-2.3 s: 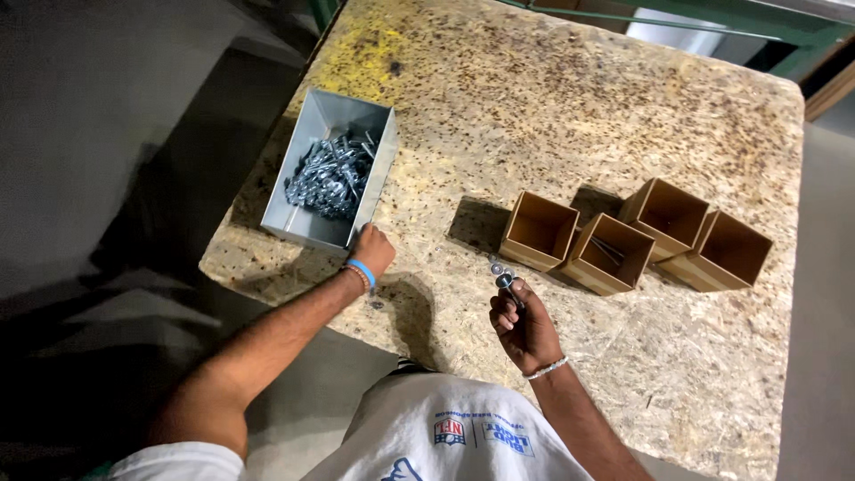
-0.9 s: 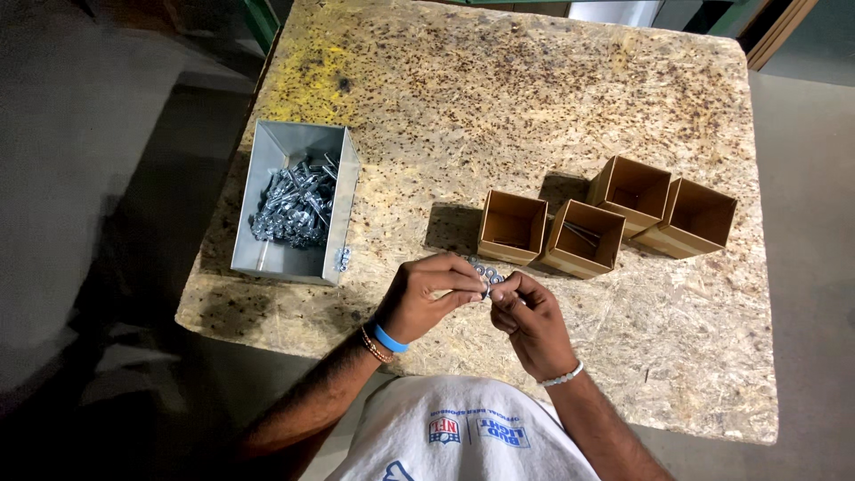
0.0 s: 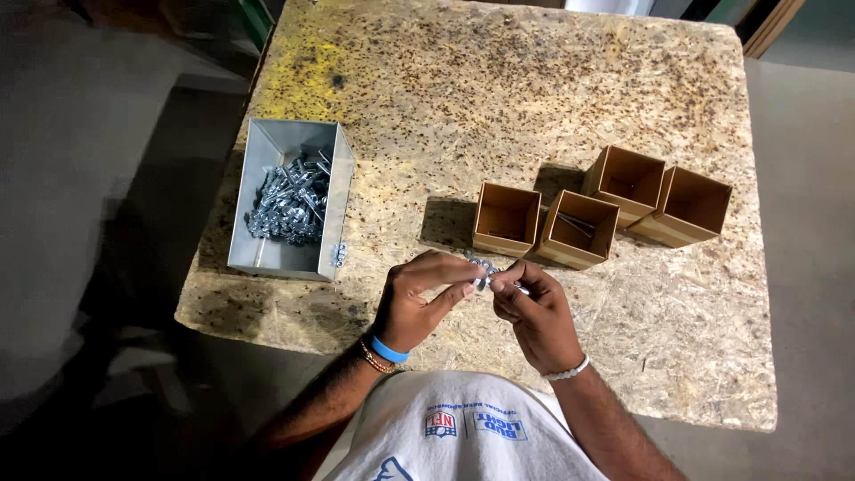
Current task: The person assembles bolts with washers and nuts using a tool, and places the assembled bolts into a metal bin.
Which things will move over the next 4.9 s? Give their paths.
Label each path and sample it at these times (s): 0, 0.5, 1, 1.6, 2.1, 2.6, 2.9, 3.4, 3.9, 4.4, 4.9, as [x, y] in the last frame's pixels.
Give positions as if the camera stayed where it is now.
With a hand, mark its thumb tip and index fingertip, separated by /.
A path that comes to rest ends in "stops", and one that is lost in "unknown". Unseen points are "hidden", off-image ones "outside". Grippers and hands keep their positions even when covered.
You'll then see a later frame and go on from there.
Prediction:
steel bolt: [500, 283] [500, 287] [492, 285] [422, 290] hidden hidden hidden hidden hidden hidden hidden
steel bolt: hidden hidden hidden hidden hidden hidden hidden [613, 209] [595, 260] [543, 279] [526, 297]
metal sleeve: hidden hidden hidden hidden hidden hidden hidden hidden [513, 224] [483, 265] [477, 287]
left hand: [475, 280]/[484, 269] [468, 274]/[470, 271] [455, 272]/[452, 272] [388, 285]/[405, 293] [313, 199]/[298, 198] [419, 251]/[420, 256] [453, 229]/[450, 240] [497, 239]/[496, 245] [505, 231]/[500, 226] [493, 267]/[497, 253] [485, 291]/[488, 279]
right hand: [493, 284]/[492, 285] [485, 287]/[488, 287] [478, 285]/[484, 285] [434, 282]/[431, 301] [546, 246]/[542, 244] [565, 236]/[568, 238] [562, 229]/[563, 234] [603, 215]/[612, 211] [607, 270]/[603, 265] [558, 279]/[556, 284] [545, 294]/[542, 299]

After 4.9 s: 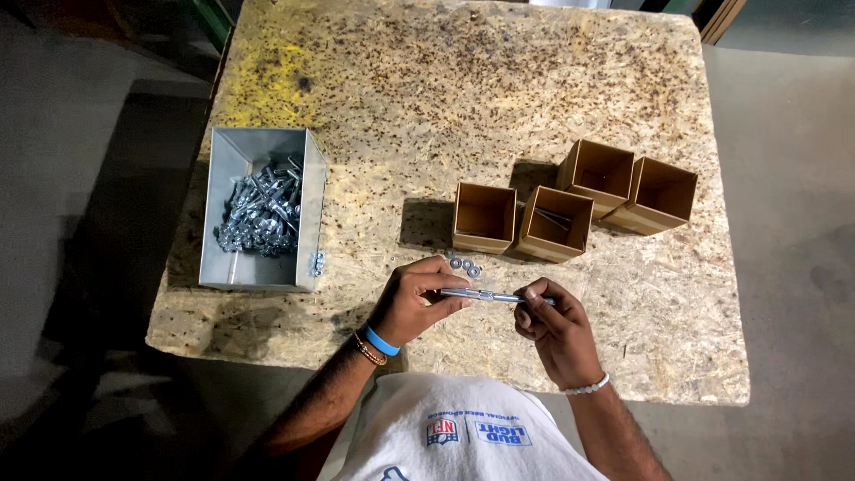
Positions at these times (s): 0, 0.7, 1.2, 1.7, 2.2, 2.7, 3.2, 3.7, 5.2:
steel bolt: [510, 298] [501, 322] [509, 315] [489, 293] [450, 279] [456, 283] [467, 291] [484, 296] [489, 286]
left hand: [470, 296]/[472, 283] [447, 263]/[444, 251] [458, 257]/[443, 253] [464, 273]/[468, 263] [386, 281]/[386, 267] [333, 268]/[330, 271] [422, 289]/[425, 272] [457, 290]/[460, 277] [458, 272]/[451, 277]
right hand: [529, 294]/[526, 299] [509, 317]/[504, 323] [519, 316]/[521, 320] [502, 295]/[496, 296] [457, 280]/[455, 286] [466, 284]/[464, 289] [471, 287]/[470, 292] [485, 291]/[483, 296] [486, 282]/[487, 288]

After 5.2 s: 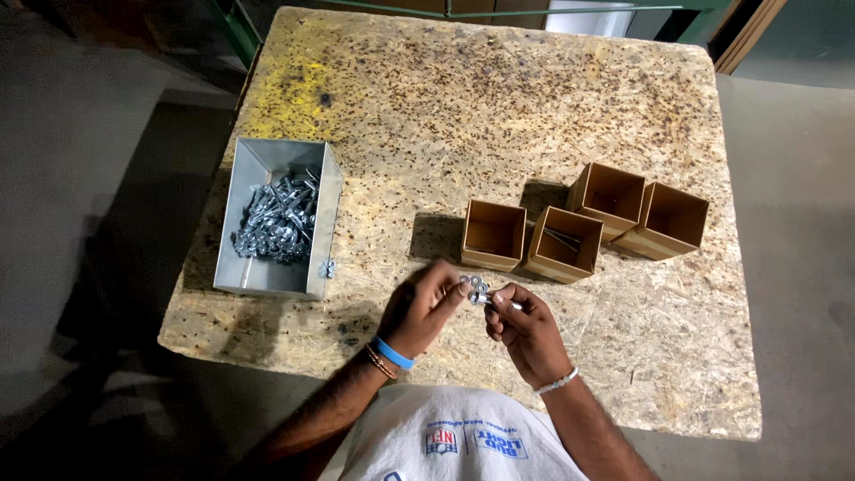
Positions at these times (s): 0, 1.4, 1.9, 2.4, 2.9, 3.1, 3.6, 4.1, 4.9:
steel bolt: hidden hidden hidden hidden hidden [602, 221] [595, 288] [533, 288] [528, 331]
left hand: [467, 285]/[460, 290] [339, 244]/[329, 240] [436, 271]/[431, 273] [460, 244]/[456, 250] [487, 252]/[482, 242] [507, 231]/[498, 238] [495, 245]/[501, 235] [499, 279]/[505, 263] [458, 285]/[452, 273]
right hand: [495, 297]/[495, 303] [539, 264]/[546, 262] [550, 232]/[551, 237] [557, 233]/[558, 240] [582, 223]/[586, 220] [608, 224]/[604, 224] [597, 294]/[598, 292] [537, 293]/[536, 286] [523, 322]/[525, 325]

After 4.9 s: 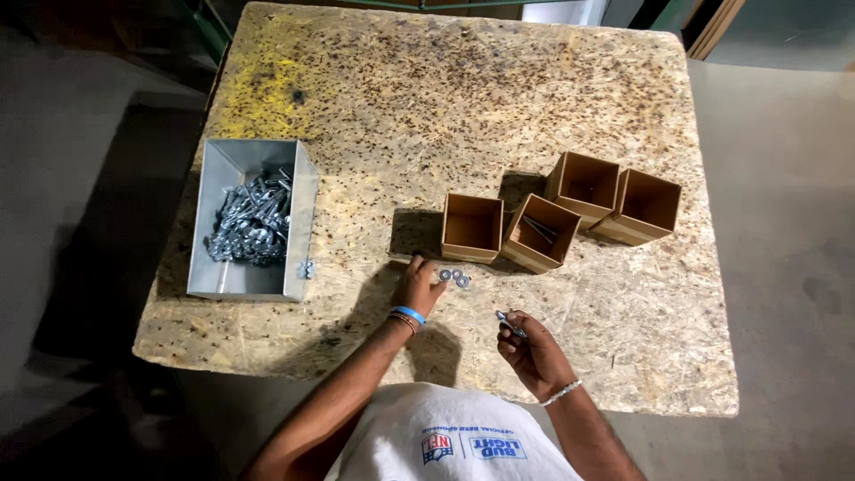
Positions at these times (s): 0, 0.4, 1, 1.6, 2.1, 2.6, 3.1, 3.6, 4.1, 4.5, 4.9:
steel bolt: [512, 326] [511, 320] [467, 300] [464, 303] [468, 308] [475, 309] [479, 306] [474, 298] [468, 295] [465, 297] [450, 298]
left hand: [442, 283]/[436, 271] [439, 276]/[440, 270] [445, 311]/[457, 297] [330, 264]/[329, 266] [454, 317]/[455, 299] [457, 314]/[464, 305] [460, 305]/[462, 299] [458, 310]/[463, 298] [450, 297]/[451, 285] [444, 289]/[437, 284] [435, 297]/[423, 312]
right hand: [506, 317]/[508, 320] [504, 313]/[508, 317] [462, 294]/[463, 302] [457, 300]/[461, 304] [469, 314]/[470, 325] [475, 313]/[476, 321] [475, 310]/[475, 315] [472, 300]/[473, 309] [467, 299]/[469, 303] [464, 301]/[467, 305] [449, 300]/[453, 309]

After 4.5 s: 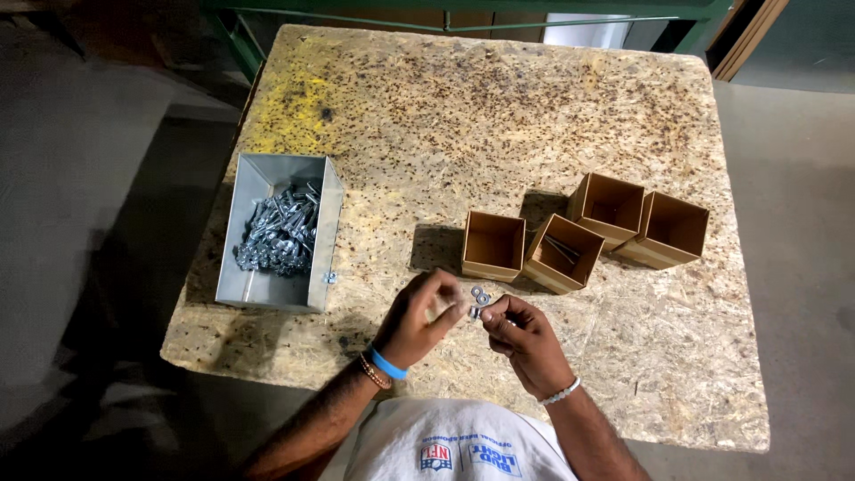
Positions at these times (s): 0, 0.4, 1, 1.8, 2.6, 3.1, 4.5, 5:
steel bolt: [485, 314] [470, 315] [416, 310] [272, 202] [281, 187] stops
left hand: [467, 305]/[460, 301] [456, 313]/[444, 327] [394, 300]/[396, 318] [282, 230]/[273, 219] [494, 261]/[495, 260] [502, 257]/[505, 255] [498, 329]/[503, 312] [476, 299]/[476, 294]
right hand: [486, 318]/[489, 322] [470, 316]/[474, 326] [418, 318]/[419, 311] [572, 246]/[577, 249] [559, 245]/[560, 252] [578, 248]/[586, 254] [541, 322]/[530, 321] [538, 328]/[531, 333]

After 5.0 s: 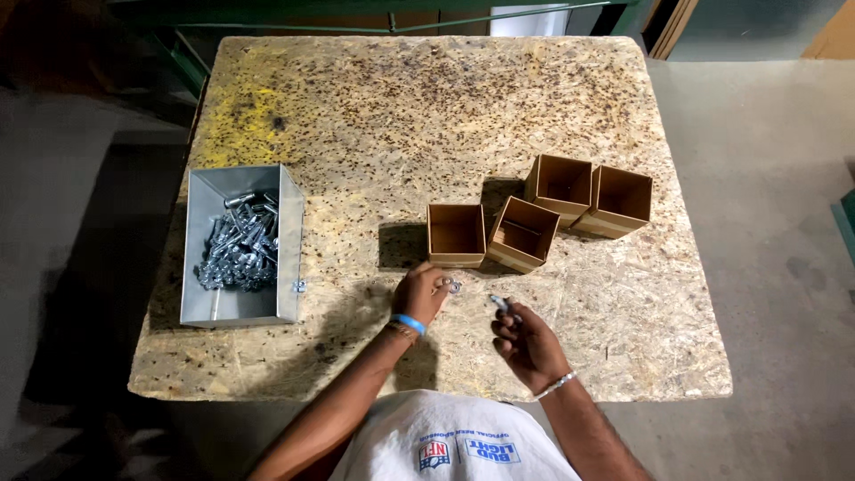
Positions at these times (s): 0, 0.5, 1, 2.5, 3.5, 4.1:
steel bolt: [505, 307] [507, 302] [469, 296] [465, 299] [465, 297] [450, 308]
left hand: [449, 287]/[448, 281] [448, 293]/[449, 286] [454, 295]/[461, 283] [441, 300]/[446, 285] [435, 292]/[433, 290] [431, 308]/[444, 305]
right hand: [508, 304]/[503, 310] [512, 305]/[513, 314] [476, 294]/[476, 301] [469, 297]/[476, 310] [464, 297]/[468, 306] [458, 299]/[465, 316]

